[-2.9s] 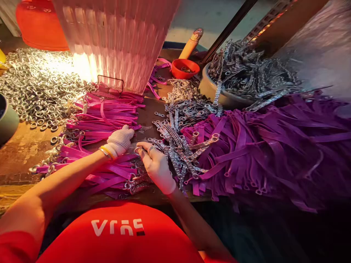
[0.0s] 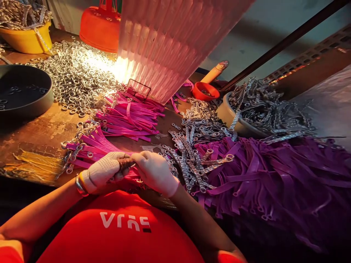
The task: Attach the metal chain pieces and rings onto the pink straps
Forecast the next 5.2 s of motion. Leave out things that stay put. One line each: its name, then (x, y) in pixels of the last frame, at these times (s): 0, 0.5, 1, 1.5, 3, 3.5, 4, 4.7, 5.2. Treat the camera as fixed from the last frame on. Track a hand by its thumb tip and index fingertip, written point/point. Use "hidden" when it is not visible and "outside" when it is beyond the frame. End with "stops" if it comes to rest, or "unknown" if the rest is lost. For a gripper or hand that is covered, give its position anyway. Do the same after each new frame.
handful of metal rings: (118, 175) (138, 162) (135, 160) (132, 158) hidden (104, 152) (128, 168) (141, 160) (150, 155)
pink strap: hidden hidden hidden (133, 130) (124, 147) (132, 151) hidden hidden hidden
silver chain piece: (161, 154) (151, 152) (171, 150) (135, 147) (147, 152) (158, 163) hidden hidden hidden
silver chain piece: hidden hidden hidden hidden hidden (180, 156) (156, 157) (157, 151) (158, 147)
left hand: (135, 161)/(126, 173) (153, 149)/(146, 157) unknown
right hand: (136, 163)/(131, 159) (151, 155)/(146, 160) (177, 153)/(173, 145) (149, 148)/(142, 141) (145, 164)/(147, 163) (180, 158)/(183, 156) (160, 159)/(158, 150) (138, 163)/(138, 170) (156, 150)/(154, 151)

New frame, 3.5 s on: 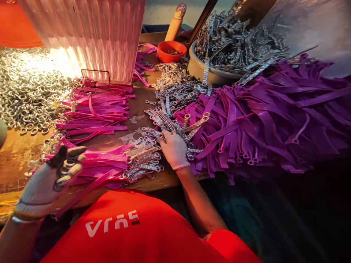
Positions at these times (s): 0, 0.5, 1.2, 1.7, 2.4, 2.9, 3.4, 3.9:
handful of metal rings: (67, 172) (98, 178) (109, 164) (116, 155) hidden hidden hidden hidden
pink strap: hidden hidden hidden hidden (91, 134) (79, 142) (79, 144) (80, 148)
silver chain piece: (160, 136) (129, 152) (129, 146) (129, 141) (138, 135) (126, 142) (115, 149) hidden
left hand: (71, 151)/(81, 153) (110, 157)/(107, 170) (105, 166)/(102, 172) (125, 139)/(122, 144) (123, 132)/(123, 134) (109, 153)/(105, 160) (107, 161)/(111, 160) (105, 162)/(105, 169)
right hand: (161, 138)/(163, 135) (130, 154)/(125, 145) (110, 166)/(114, 172) (126, 145)/(126, 145) (138, 133)/(133, 129) (115, 152)/(113, 152) (113, 150)/(110, 147) (109, 162)/(109, 158)

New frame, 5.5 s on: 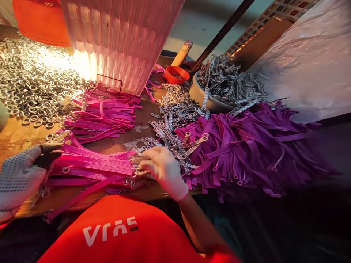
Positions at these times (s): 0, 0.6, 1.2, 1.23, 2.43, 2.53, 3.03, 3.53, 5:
pink strap: (93, 155) (112, 161) hidden hidden hidden hidden hidden hidden hidden
pink strap: hidden hidden hidden hidden hidden (95, 130) (86, 135) (80, 142) (98, 151)
silver chain piece: hidden (161, 143) (123, 168) (120, 170) (140, 149) (140, 148) (134, 147) hidden (147, 153)
left hand: (59, 155)/(64, 150) (103, 158)/(105, 167) (120, 170)/(112, 174) (119, 168)/(112, 174) unknown
right hand: (140, 159)/(142, 155) (161, 143)/(161, 141) (119, 170)/(115, 172) (119, 170)/(116, 172) (139, 152)/(134, 145) (140, 152)/(134, 145) (136, 148)/(130, 142) (123, 150)/(118, 146) (149, 148)/(152, 147)

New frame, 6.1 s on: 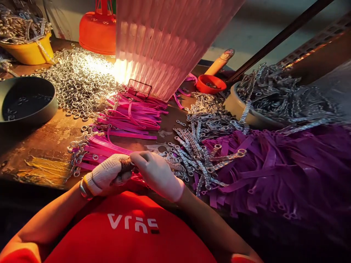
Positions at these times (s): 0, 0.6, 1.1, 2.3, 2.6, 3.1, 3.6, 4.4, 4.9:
handful of metal rings: hidden (141, 167) hidden hidden hidden hidden hidden (123, 168) hidden
pink strap: (132, 135) (132, 135) (123, 130) (119, 138) (119, 138) (118, 140) (127, 143) hidden hidden
silver chain piece: (134, 167) (153, 162) (174, 148) (134, 156) (140, 160) (154, 157) (167, 154) hidden hidden
silver chain piece: hidden hidden hidden hidden hidden hidden (185, 143) (131, 150) (135, 163)
left hand: (137, 159)/(127, 177) (155, 150)/(147, 160) (156, 139)/(155, 140) (133, 162)/(132, 167) (137, 160)/(135, 164) (132, 158)/(132, 162) (109, 132)/(114, 135) (128, 156)/(131, 147) (134, 159)/(129, 166)
right hand: (138, 164)/(133, 164) (154, 162)/(150, 160) (176, 149)/(171, 142) (139, 157)/(135, 153) (140, 163)/(137, 152) (139, 165)/(144, 161) (178, 148)/(179, 144) (131, 159)/(131, 150) (136, 163)/(136, 165)

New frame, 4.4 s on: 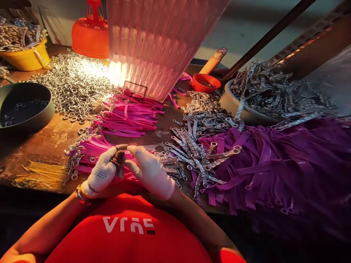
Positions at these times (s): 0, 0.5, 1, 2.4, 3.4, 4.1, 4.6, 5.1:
handful of metal rings: (120, 169) hidden hidden hidden hidden (124, 158) (123, 164) (125, 156)
pink strap: hidden hidden (114, 131) (111, 140) (124, 149) hidden hidden hidden
silver chain piece: (127, 151) (132, 164) (162, 147) (139, 160) (166, 155) hidden hidden hidden
silver chain piece: hidden hidden hidden hidden hidden (142, 155) (134, 157) (141, 161)
left hand: (124, 157)/(128, 148) (130, 160)/(125, 167) (141, 136)/(138, 135) (135, 162)/(133, 169) unknown
right hand: (127, 160)/(127, 151) (132, 164)/(133, 166) (164, 146)/(159, 143) (139, 165)/(138, 153) (168, 151)/(169, 150) (143, 158)/(140, 148) (136, 160)/(131, 154) (141, 161)/(138, 163)

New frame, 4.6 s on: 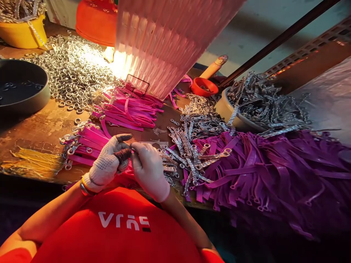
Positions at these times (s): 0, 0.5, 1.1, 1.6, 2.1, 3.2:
handful of metal rings: (122, 156) (124, 148) hidden hidden hidden hidden
pink strap: hidden hidden hidden (119, 123) (114, 121) (111, 124)
silver chain piece: (133, 150) (139, 155) (168, 141) (163, 145) (139, 137) (136, 148)
left hand: (132, 148)/(129, 138) (139, 149)/(135, 138) (148, 136)/(149, 135) (141, 135)/(142, 133) (141, 132)/(133, 141) (127, 145)/(126, 149)
right hand: (135, 153)/(130, 147) (139, 155)/(136, 157) (165, 144)/(161, 141) (163, 146)/(157, 141) (143, 140)/(139, 136) (136, 150)/(141, 148)

